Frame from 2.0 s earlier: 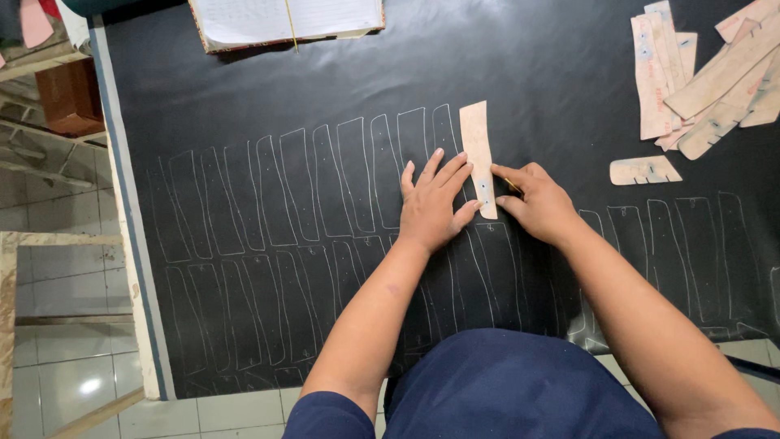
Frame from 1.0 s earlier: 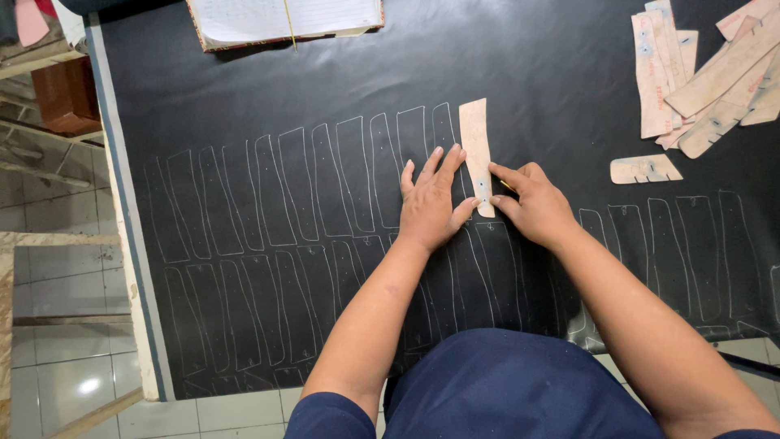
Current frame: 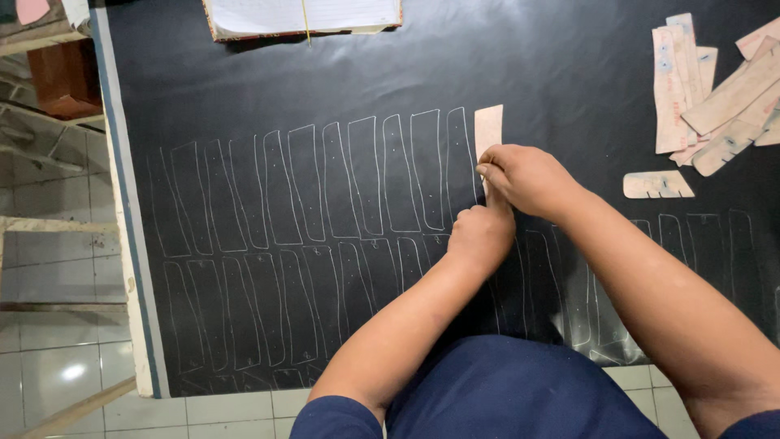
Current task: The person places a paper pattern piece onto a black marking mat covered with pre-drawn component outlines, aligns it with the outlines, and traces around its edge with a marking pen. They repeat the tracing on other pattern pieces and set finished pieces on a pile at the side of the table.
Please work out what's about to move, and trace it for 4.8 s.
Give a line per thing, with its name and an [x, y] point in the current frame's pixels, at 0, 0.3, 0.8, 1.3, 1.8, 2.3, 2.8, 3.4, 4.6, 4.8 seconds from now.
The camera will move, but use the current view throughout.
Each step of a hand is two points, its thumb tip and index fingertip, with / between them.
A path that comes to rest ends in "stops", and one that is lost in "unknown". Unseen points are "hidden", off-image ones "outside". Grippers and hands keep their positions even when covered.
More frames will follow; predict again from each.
tapered paper pattern piece with two blue dots: [489, 140] [487, 158] [486, 152] [489, 150] [493, 157] [496, 163] [495, 163] [497, 165] [537, 180] [534, 168]
thin gold marking pen: [481, 174] [476, 121] [490, 101] [505, 148] [517, 225] [505, 220] [507, 186] [513, 208] [571, 202] [572, 199]
left hand: [506, 210]/[487, 174] [501, 207]/[494, 196] [496, 200]/[493, 188] [488, 200]/[494, 178] [491, 207]/[495, 175] [475, 181]/[491, 176] [472, 178]/[487, 179] [487, 180]/[492, 178] [520, 175]/[530, 159] [524, 207]/[523, 165]
right hand: [480, 168]/[484, 166] [476, 114]/[479, 111] [489, 97]/[492, 93] [507, 147]/[511, 142] [522, 229]/[519, 222] [504, 221]/[503, 215] [508, 182]/[510, 178] [519, 210]/[516, 203] [554, 216]/[546, 216] [549, 203]/[550, 195]

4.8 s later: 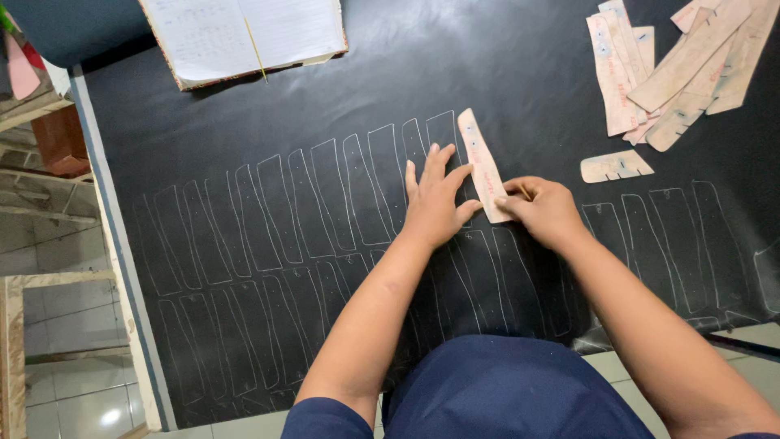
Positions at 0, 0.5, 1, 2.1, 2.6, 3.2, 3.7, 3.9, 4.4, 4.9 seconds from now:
thin gold marking pen: [524, 193] [518, 195] [516, 195] [515, 180] [477, 168] [464, 106] [477, 103] [488, 154] [513, 220] [486, 218]
left hand: [478, 207]/[470, 167] [474, 202]/[470, 163] [474, 202]/[467, 172] [475, 202]/[478, 182] [499, 203]/[479, 180] [487, 205]/[483, 191] [482, 199]/[482, 186] [481, 199]/[482, 189] [480, 209]/[480, 174] [454, 181]/[477, 175]
right hand: [502, 200]/[505, 191] [506, 201]/[499, 186] [504, 206]/[499, 185] [508, 189]/[506, 187] [477, 162]/[478, 164] [466, 103]/[467, 101] [478, 101]/[480, 97] [492, 154]/[496, 149] [520, 224]/[519, 216] [490, 219]/[489, 213]

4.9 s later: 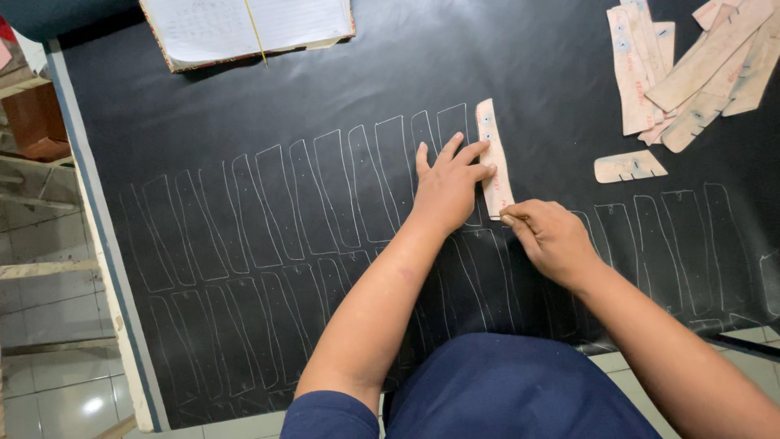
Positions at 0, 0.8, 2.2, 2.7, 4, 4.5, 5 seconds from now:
tapered paper pattern piece with two blue dots: [495, 161] [496, 160] [509, 159] [511, 155] [548, 148] [544, 149] [540, 149]
thin gold marking pen: [503, 218] [503, 135] hidden hidden [583, 186] [579, 162] [572, 161]
pile of long paper pattern pieces: [691, 68] [691, 68] [737, 26] outside outside stops
short notched paper pattern piece: [629, 166] [629, 166] [656, 125] [642, 12] [647, 29] stops
left hand: [468, 179]/[492, 172] [488, 188]/[491, 172] [505, 183]/[502, 155] [510, 179]/[495, 136] unknown
right hand: [508, 220]/[506, 213] [506, 137]/[506, 132] [640, 144]/[708, 93] [591, 47]/[622, 1] [562, 204]/[566, 170] [561, 195]/[559, 140] [558, 195]/[556, 141]

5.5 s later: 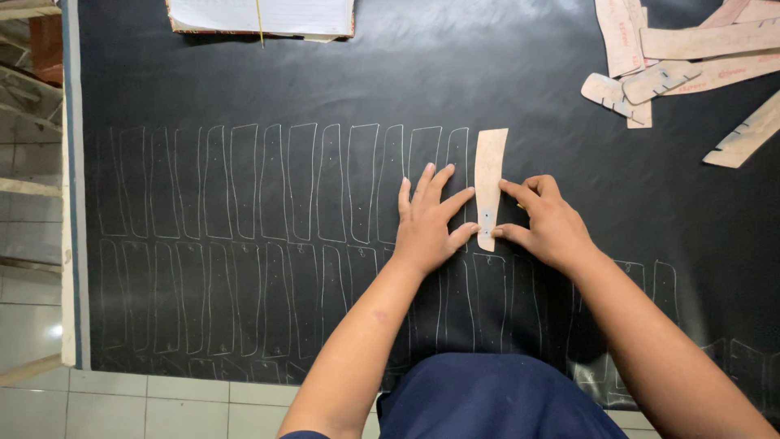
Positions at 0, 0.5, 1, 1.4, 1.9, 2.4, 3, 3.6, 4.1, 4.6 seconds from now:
thin gold marking pen: [520, 205] [520, 206] [520, 205] [519, 206] [518, 206] [494, 169] [479, 132] [476, 147] [498, 120] [514, 125]
left hand: [475, 229]/[470, 191] [477, 227]/[473, 190] [478, 228]/[474, 192] [477, 229]/[475, 193] [479, 229]/[476, 191] [503, 221]/[480, 194] [496, 228]/[491, 224] [497, 226]/[492, 219] [491, 222]/[489, 213] [475, 226]/[488, 206]
right hand: [495, 234]/[506, 184] [496, 233]/[504, 183] [495, 233]/[505, 183] [496, 234]/[505, 183] [497, 233]/[505, 183] [494, 165]/[497, 160] [483, 132]/[484, 129] [475, 148]/[478, 145] [498, 121]/[499, 114] [514, 122]/[518, 120]

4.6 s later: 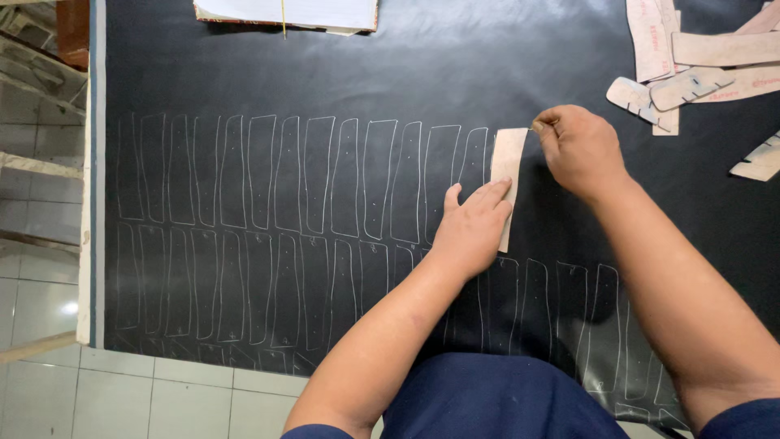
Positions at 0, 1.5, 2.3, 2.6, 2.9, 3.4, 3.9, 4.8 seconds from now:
tapered paper pattern piece with two blue dots: [509, 182] [508, 188] [505, 188] [504, 188] [506, 188] [506, 188] [505, 189] [559, 198]
thin gold marking pen: [536, 127] [511, 253] [515, 211] [515, 215] [515, 228] [514, 233] [531, 153] [576, 255]
left hand: [491, 227]/[505, 208] [494, 231]/[503, 198] [497, 231]/[502, 163] [496, 240]/[503, 167] [493, 247]/[503, 173] [492, 246]/[503, 174] [495, 246]/[494, 181] [506, 242]/[505, 183]
right hand: [537, 124]/[541, 122] [513, 257]/[511, 249] [523, 210]/[522, 206] [522, 218]/[521, 213] [522, 230]/[520, 223] [516, 236]/[517, 231] [514, 174]/[529, 134] [566, 257]/[575, 250]

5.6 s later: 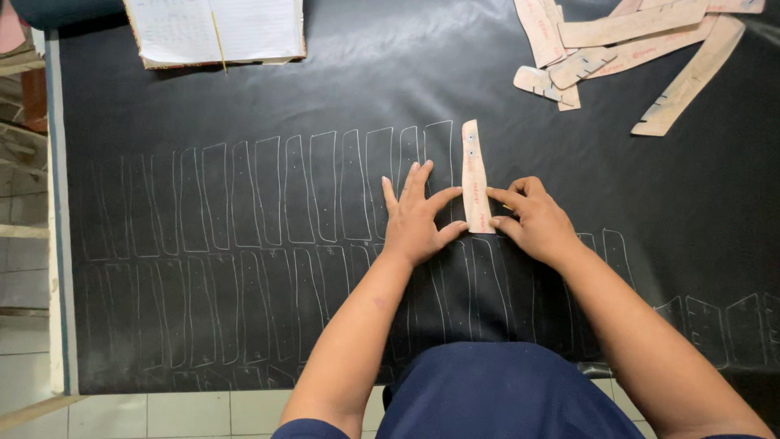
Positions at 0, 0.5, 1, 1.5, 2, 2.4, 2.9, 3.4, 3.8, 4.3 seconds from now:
tapered paper pattern piece with two blue dots: [474, 179] [472, 177] [470, 176] [471, 176] [469, 174] [467, 152] [467, 166] [468, 168] [471, 171] [473, 174]
thin gold marking pen: [509, 209] [504, 206] [503, 204] [504, 207] [476, 160] [457, 182] [461, 115] [476, 112] [491, 214] [484, 154]
left hand: [463, 227]/[457, 190] [460, 225]/[457, 191] [461, 223]/[458, 190] [461, 223]/[458, 189] [483, 224]/[466, 190] [479, 223]/[475, 204] [476, 213]/[473, 205] [468, 218]/[473, 195] stops
right hand: [495, 223]/[490, 191] [489, 222]/[486, 190] [490, 221]/[487, 189] [491, 222]/[486, 190] [480, 166]/[481, 160] [456, 175]/[458, 174] [460, 112]/[464, 111] [477, 110]/[479, 109] [496, 218]/[496, 213] [485, 146]/[488, 145]

